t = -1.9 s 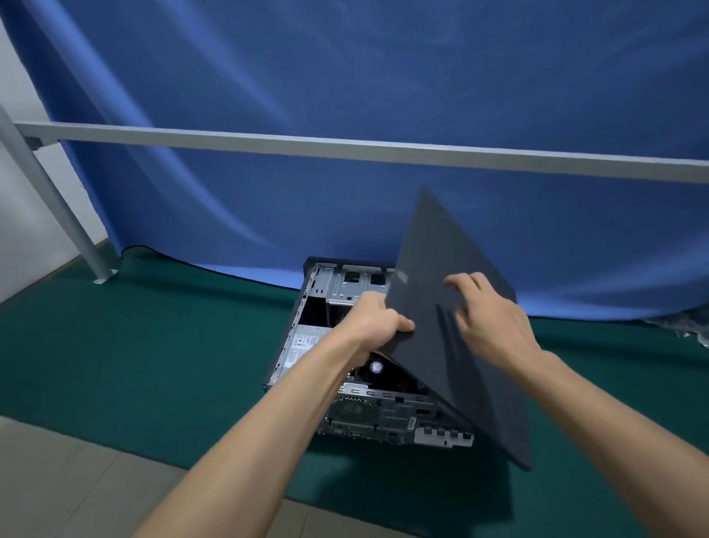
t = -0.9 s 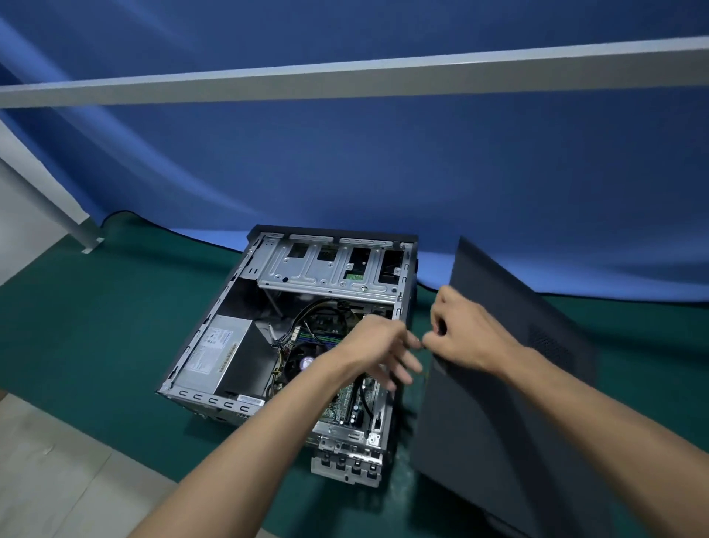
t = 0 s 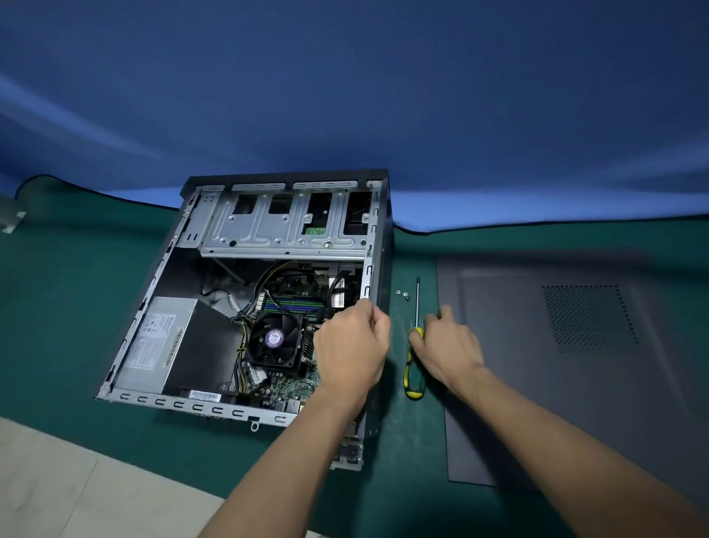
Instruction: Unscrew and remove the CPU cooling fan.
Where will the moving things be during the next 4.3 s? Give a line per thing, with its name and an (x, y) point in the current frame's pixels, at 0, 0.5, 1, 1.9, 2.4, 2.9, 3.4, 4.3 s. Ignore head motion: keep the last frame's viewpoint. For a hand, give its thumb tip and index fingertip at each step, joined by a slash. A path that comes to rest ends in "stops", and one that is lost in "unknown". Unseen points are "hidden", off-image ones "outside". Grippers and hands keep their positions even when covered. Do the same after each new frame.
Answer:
green and yellow screwdriver: (415, 348) (435, 327) (349, 289) (295, 293) (293, 292) (295, 293) (271, 288) (273, 291)
left hand: (373, 310)/(370, 328) (380, 303)/(373, 307) (324, 292)/(316, 287) (294, 313)/(287, 307) (293, 309)/(292, 310) (294, 310)/(294, 311) (293, 306)/(302, 315) (293, 306)/(300, 316)
right hand: (414, 325)/(429, 331) (426, 330)/(438, 337) (353, 285)/(381, 275) (297, 272)/(304, 272) (296, 271)/(303, 274) (296, 273)/(304, 275) (257, 245)/(283, 265) (256, 253)/(279, 251)

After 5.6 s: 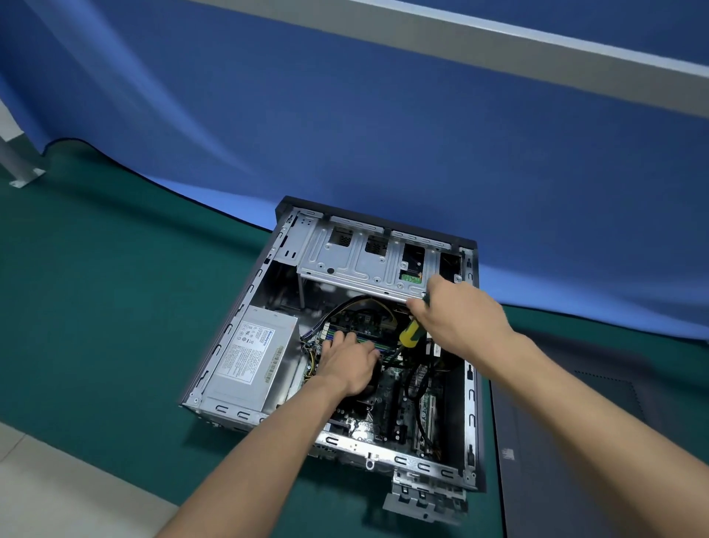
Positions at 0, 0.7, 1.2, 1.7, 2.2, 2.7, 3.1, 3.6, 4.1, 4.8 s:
green and yellow screwdriver: (415, 329) (412, 328) (410, 327) (411, 326) (411, 327) (419, 331) (426, 347) (421, 361) (413, 368) (394, 363)
right hand: (410, 294)/(432, 300) (403, 298)/(429, 293) (403, 296)/(423, 295) (407, 301)/(420, 296) (409, 305)/(420, 298) (415, 304)/(427, 303) (428, 316)/(443, 321) (425, 330)/(437, 335) (397, 328)/(427, 338) (369, 327)/(410, 326)

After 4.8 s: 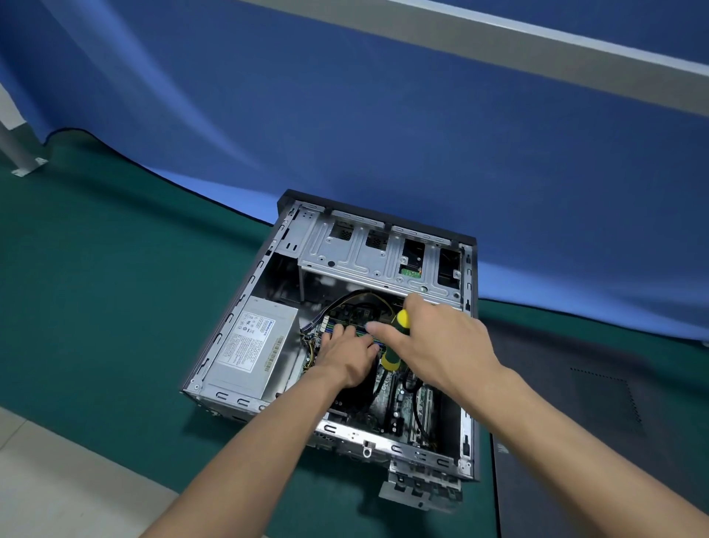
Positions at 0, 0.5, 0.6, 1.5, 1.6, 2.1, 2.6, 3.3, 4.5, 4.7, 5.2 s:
green and yellow screwdriver: (393, 353) (405, 354) (406, 357) (405, 355) (401, 354) (400, 356) (408, 353) (398, 355) (402, 353) (407, 350) (418, 336)
right hand: (369, 317)/(409, 317) (392, 326)/(416, 322) (387, 321)/(419, 319) (394, 313)/(424, 313) (392, 329)/(407, 320) (387, 320)/(409, 319) (395, 306)/(431, 311) (390, 330)/(405, 324) (392, 320)/(412, 324) (398, 325)/(413, 320) (419, 312)/(432, 309)

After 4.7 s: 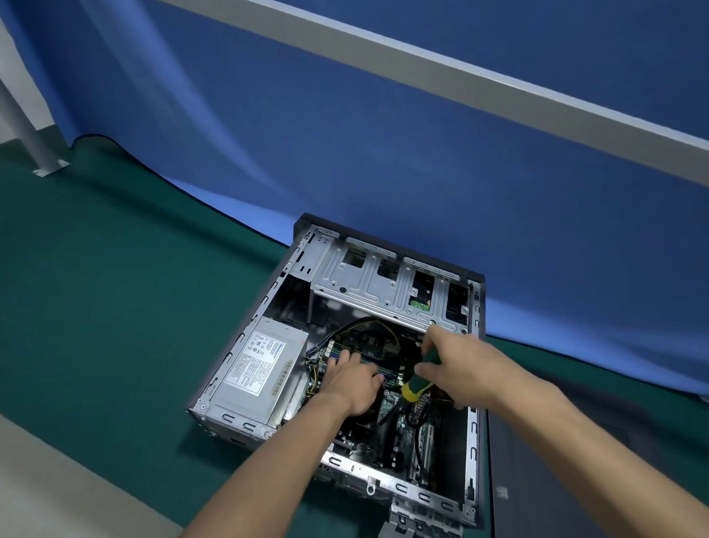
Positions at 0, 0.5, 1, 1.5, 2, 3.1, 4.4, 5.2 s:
green and yellow screwdriver: (418, 385) (430, 371) (380, 331) (364, 334) (350, 332) (346, 328) (347, 334) (348, 334)
left hand: (380, 369)/(371, 376) (377, 376)/(369, 366) (389, 401)/(375, 365) (358, 403)/(381, 360) (356, 400)/(380, 370) (359, 399)/(379, 368) stops
right hand: (410, 359)/(425, 354) (432, 348)/(445, 345) (386, 314)/(400, 311) (362, 312)/(381, 314) (335, 283)/(375, 308) (336, 307)/(343, 298) (335, 302)/(353, 290) (339, 315)/(353, 304)

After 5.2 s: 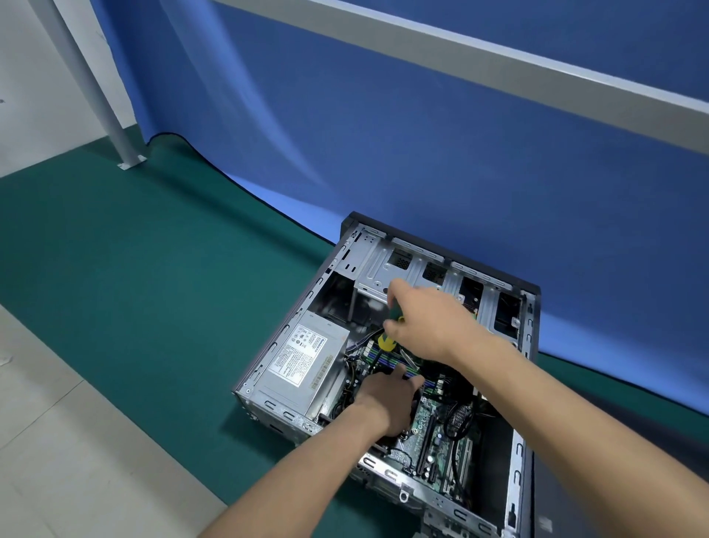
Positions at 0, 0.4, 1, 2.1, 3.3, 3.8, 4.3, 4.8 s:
green and yellow screwdriver: (390, 336) (393, 332) (394, 331) (401, 333) (418, 364) (398, 367) (393, 367) (387, 367)
left hand: (400, 402)/(417, 374) (398, 402)/(417, 373) (400, 400)/(417, 373) (399, 401)/(418, 369) (388, 379)/(391, 377) (383, 370)/(388, 373) (383, 371)/(385, 373) (378, 370)/(376, 371)
right hand: (383, 316)/(398, 306) (383, 307)/(402, 302) (387, 309)/(403, 300) (396, 304)/(408, 301) (426, 329)/(438, 339) (404, 340)/(414, 346) (394, 342)/(408, 350) (383, 329)/(421, 360)

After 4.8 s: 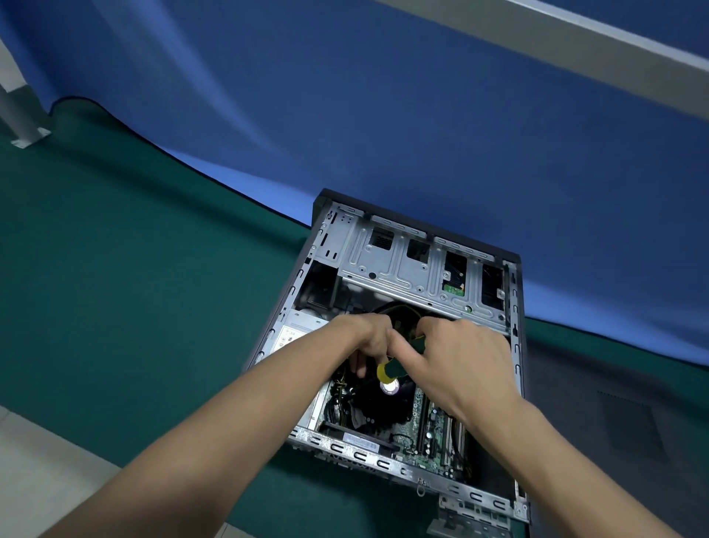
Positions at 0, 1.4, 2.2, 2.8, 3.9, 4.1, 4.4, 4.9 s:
right hand: (387, 328)/(429, 355) (387, 339)/(416, 339) (380, 344)/(408, 336) (393, 338)/(412, 344) (387, 347)/(415, 342) (387, 363)/(402, 348) (388, 357)/(399, 349) (385, 347)/(397, 344)

